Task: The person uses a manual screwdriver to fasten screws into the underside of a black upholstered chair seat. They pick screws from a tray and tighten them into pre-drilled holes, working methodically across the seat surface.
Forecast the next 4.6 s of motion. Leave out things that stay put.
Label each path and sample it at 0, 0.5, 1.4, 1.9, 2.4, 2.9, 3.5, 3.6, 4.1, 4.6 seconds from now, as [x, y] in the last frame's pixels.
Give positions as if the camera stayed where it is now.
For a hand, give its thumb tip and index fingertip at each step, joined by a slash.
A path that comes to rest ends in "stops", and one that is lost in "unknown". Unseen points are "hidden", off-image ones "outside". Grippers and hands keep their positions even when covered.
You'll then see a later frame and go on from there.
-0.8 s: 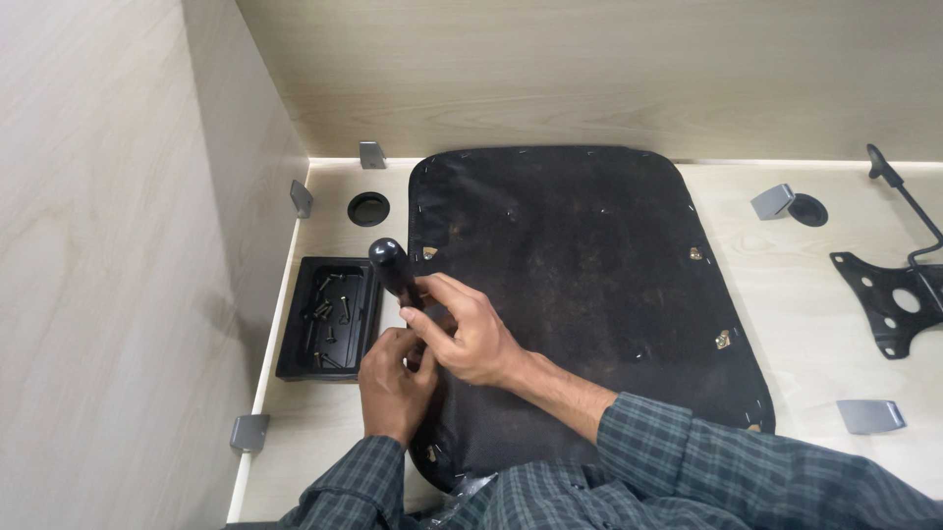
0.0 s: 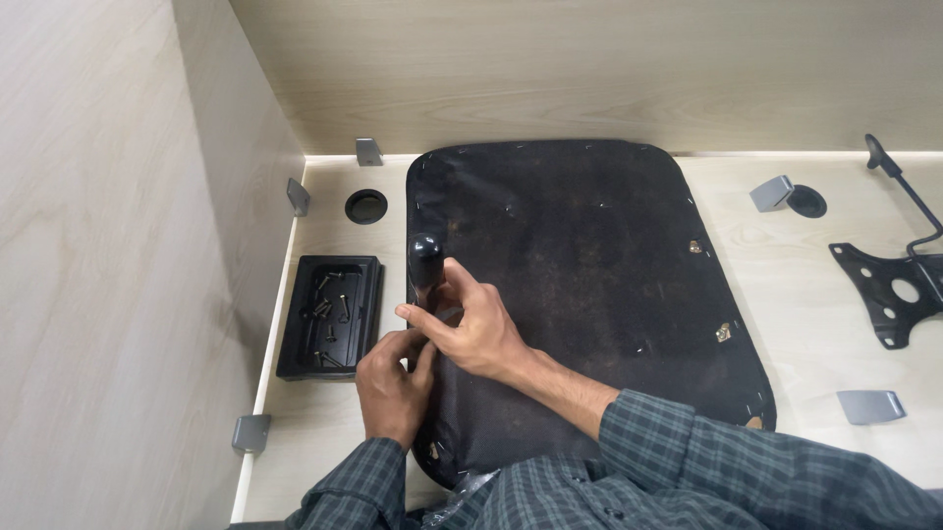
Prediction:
black-handled screwdriver: [426, 286] [413, 289] [402, 292] [459, 258] [478, 283] [471, 301] [471, 301] [473, 299] [540, 283] [549, 328]
small metal screw: hidden hidden hidden hidden hidden hidden hidden hidden [450, 268] [464, 346]
left hand: [430, 343]/[424, 334] [430, 345]/[422, 337] [431, 346]/[422, 339] [439, 344]/[430, 341] [430, 344]/[429, 340] [324, 318]/[316, 295] [321, 315]/[323, 301] [327, 314]/[329, 301] [456, 269]/[449, 264] [472, 342]/[461, 331]
right hand: [406, 312]/[420, 292] [406, 314]/[416, 300] [404, 316]/[407, 301] [441, 274]/[439, 272] [467, 277]/[460, 290] [460, 292]/[457, 311] [459, 292]/[456, 311] [460, 291]/[457, 311] [529, 275]/[526, 289] [543, 324]/[541, 340]

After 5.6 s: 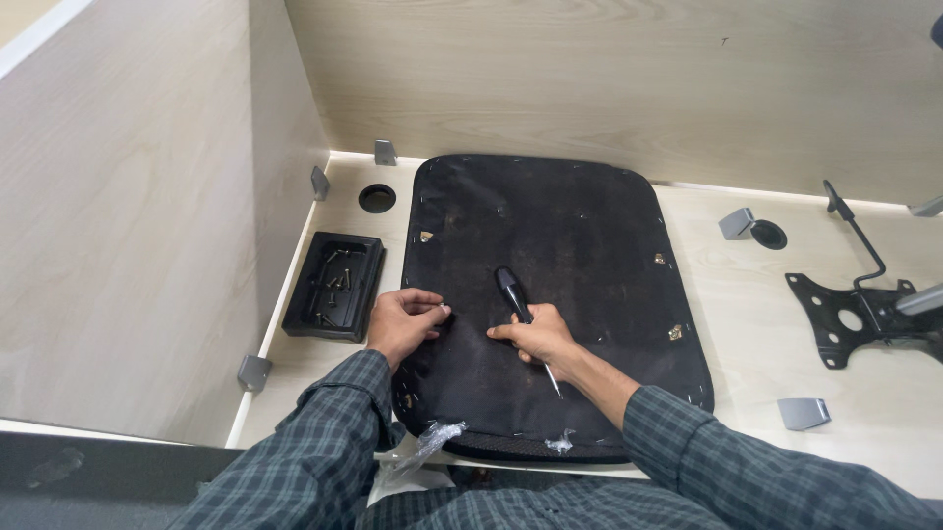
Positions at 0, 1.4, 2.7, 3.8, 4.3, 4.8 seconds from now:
black-handled screwdriver: [523, 315] [414, 386] [421, 385] [413, 379] [421, 382] [422, 380]
small metal screw: [443, 308] [363, 415] [374, 416] [367, 419] [374, 414] [380, 407]
left hand: [445, 311]/[440, 301] [357, 424]/[363, 353] [365, 419]/[374, 401] [368, 424]/[371, 406] stops
right hand: [492, 334]/[516, 329] [376, 416]/[407, 402] [385, 416]/[415, 400] [375, 411]/[406, 386] [387, 396]/[405, 396] [387, 392]/[408, 397]

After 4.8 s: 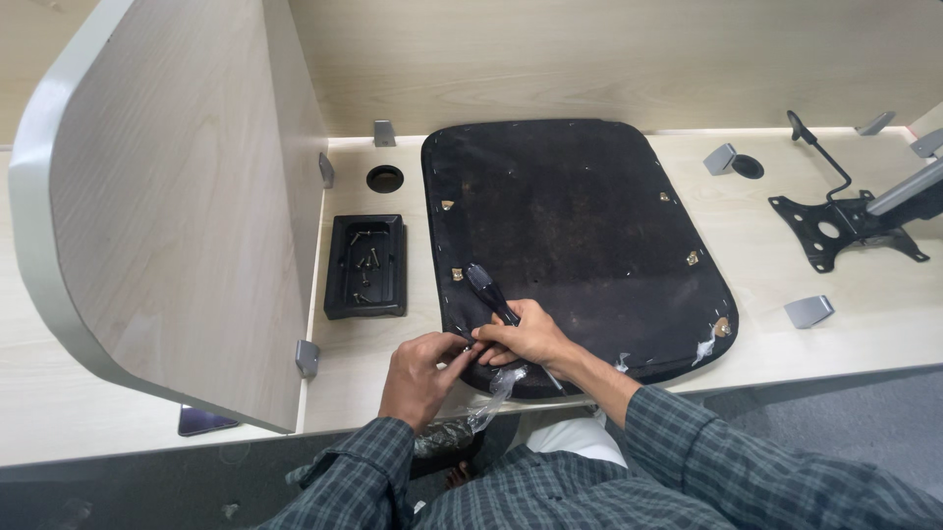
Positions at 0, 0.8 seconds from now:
right hand: [477, 330]/[497, 331] [469, 317]/[474, 328]

